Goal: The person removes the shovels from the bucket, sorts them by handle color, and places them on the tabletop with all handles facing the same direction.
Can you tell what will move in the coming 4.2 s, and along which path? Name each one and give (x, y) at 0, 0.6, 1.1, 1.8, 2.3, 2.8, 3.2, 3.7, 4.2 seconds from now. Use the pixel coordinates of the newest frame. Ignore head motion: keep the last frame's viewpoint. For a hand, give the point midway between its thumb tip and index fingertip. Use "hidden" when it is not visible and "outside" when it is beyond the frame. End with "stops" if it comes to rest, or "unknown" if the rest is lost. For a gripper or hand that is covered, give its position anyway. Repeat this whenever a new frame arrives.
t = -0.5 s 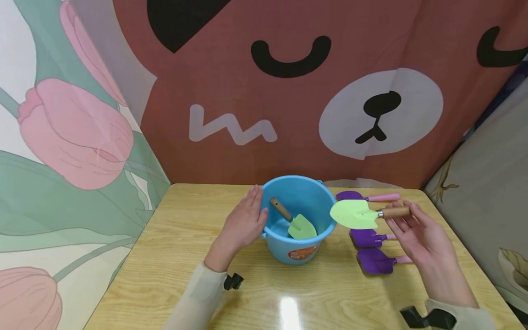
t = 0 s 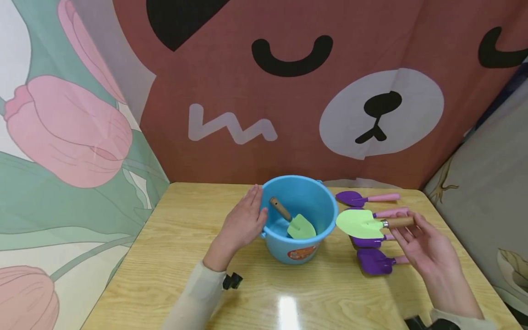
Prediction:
green shovel with wooden handle: (374, 224) (385, 234) (390, 242) (394, 255) (398, 266) (400, 274) (401, 278) (401, 283) (404, 287)
right hand: (417, 214) (428, 226) (435, 233) (437, 246) (440, 257) (439, 265) (440, 268) (440, 270) (439, 272)

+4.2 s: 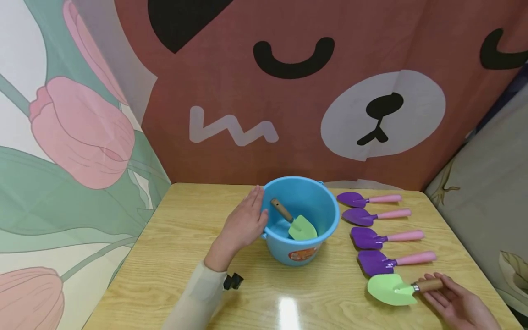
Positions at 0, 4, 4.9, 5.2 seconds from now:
right hand: (441, 274) (441, 216) (417, 199) (409, 195)

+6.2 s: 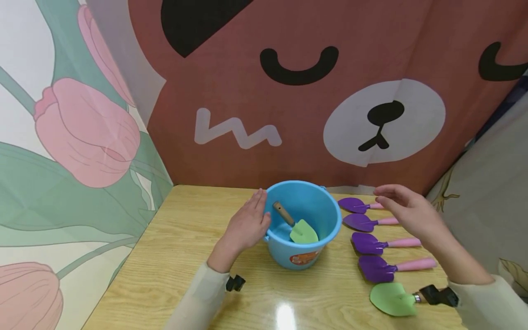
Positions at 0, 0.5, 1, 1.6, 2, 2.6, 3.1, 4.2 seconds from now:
right hand: (379, 195) (359, 206) (342, 211) (332, 210) (325, 208) (316, 207) (311, 206) (295, 201)

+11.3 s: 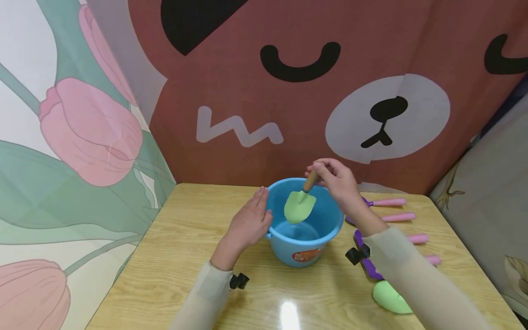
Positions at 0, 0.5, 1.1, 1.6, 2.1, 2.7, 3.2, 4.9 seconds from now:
green shovel with wooden handle: (304, 196) (308, 193) (318, 192) (326, 193) (336, 193) (348, 197) (359, 201) (388, 230)
right hand: (316, 164) (330, 160) (345, 158) (358, 157) (368, 159) (383, 162) (396, 168) (421, 203)

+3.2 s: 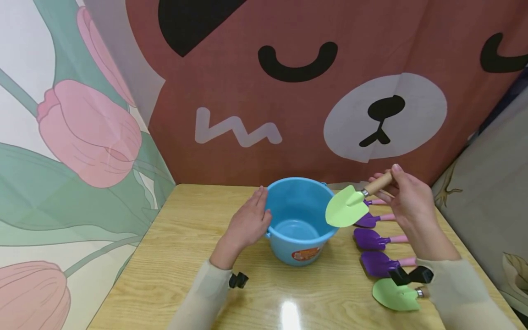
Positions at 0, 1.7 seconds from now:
green shovel with wooden handle: (357, 200) (386, 228)
right hand: (393, 167) (418, 201)

